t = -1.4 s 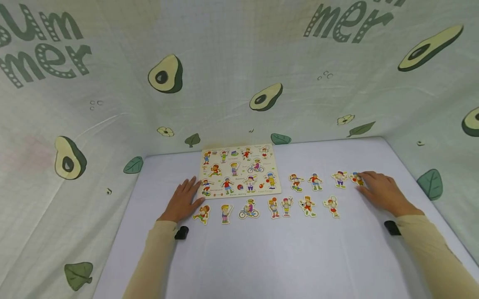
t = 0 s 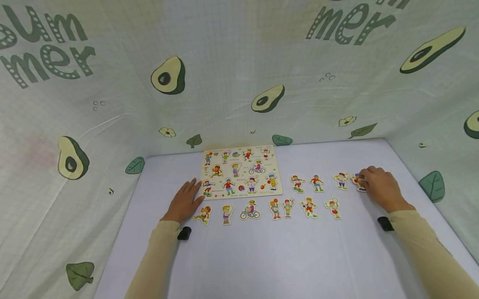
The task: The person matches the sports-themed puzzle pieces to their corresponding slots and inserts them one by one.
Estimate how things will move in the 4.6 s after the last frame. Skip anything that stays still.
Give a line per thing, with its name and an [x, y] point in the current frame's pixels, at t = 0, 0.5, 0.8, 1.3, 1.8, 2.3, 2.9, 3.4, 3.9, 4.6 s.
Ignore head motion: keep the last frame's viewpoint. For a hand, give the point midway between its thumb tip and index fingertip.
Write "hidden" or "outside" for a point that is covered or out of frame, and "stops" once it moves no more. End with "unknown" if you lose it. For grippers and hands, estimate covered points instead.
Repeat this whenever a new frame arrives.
puzzle piece of child with blue cap and ball: [359, 181] [351, 177] [334, 176] [312, 178] [297, 180] [284, 182] [276, 182] [272, 182] stops
right hand: [367, 182] [357, 177] [341, 175] [316, 178] [301, 181] [287, 183] [278, 182] [275, 181] stops

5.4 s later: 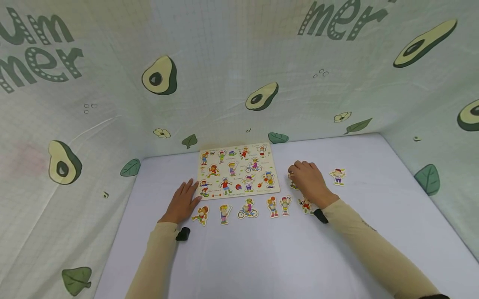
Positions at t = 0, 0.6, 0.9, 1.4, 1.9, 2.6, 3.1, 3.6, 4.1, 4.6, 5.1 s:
puzzle piece of child in white shirt and purple shorts: [338, 176] [338, 176] [338, 176] [337, 177] [337, 177] [337, 177] [334, 176] [323, 173] [306, 174] [288, 176] [275, 178]
right hand: [293, 177] [327, 174] [338, 175] [342, 176] [342, 176] [342, 177] [338, 173] [326, 172] [309, 172] [290, 174] [276, 177]

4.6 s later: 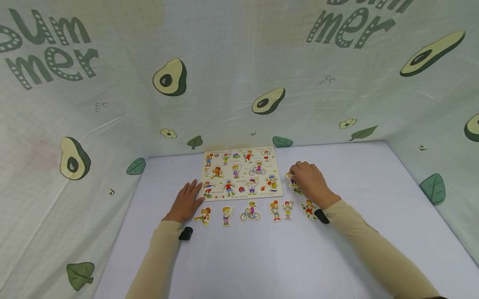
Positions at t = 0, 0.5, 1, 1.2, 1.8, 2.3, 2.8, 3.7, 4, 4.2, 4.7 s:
puzzle piece of child in white shirt and purple shorts: [292, 179] [279, 181] [267, 183] [263, 184] [253, 184] stops
right hand: [294, 177] [280, 180] [268, 184] [263, 185] [252, 185] [250, 186] [252, 185] [288, 184] [305, 183] [315, 183] [322, 185]

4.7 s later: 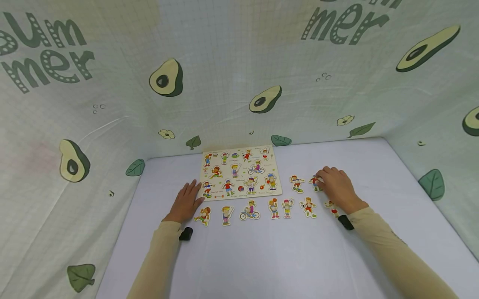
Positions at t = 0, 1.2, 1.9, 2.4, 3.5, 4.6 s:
puzzle piece of skater in red shirt and blue pants: [316, 183] [314, 181] [300, 175] [289, 176] [257, 177] [231, 185]
right hand: [321, 182] [319, 180] [305, 175] [292, 175] [259, 180] [232, 186]

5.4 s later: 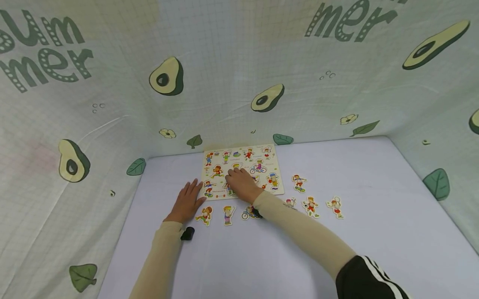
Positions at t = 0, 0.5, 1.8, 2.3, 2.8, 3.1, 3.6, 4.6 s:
right hand: [229, 185] [229, 187] [263, 182] [290, 181] [308, 184] [309, 184] [305, 184] [302, 184]

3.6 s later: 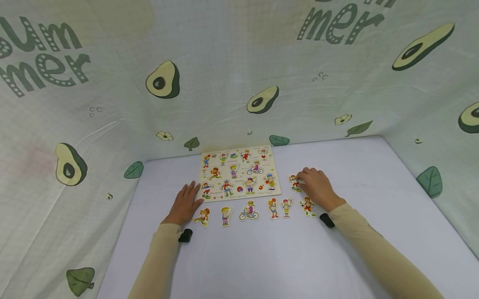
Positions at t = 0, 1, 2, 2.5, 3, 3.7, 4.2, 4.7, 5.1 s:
puzzle piece of child on green skateboard: [296, 183] [295, 183] [286, 181] [274, 182] [258, 184] [236, 188] [226, 189] [218, 189] [212, 189]
right hand: [301, 184] [299, 184] [289, 181] [277, 181] [259, 184] [235, 187] [225, 189] [217, 188] [211, 188]

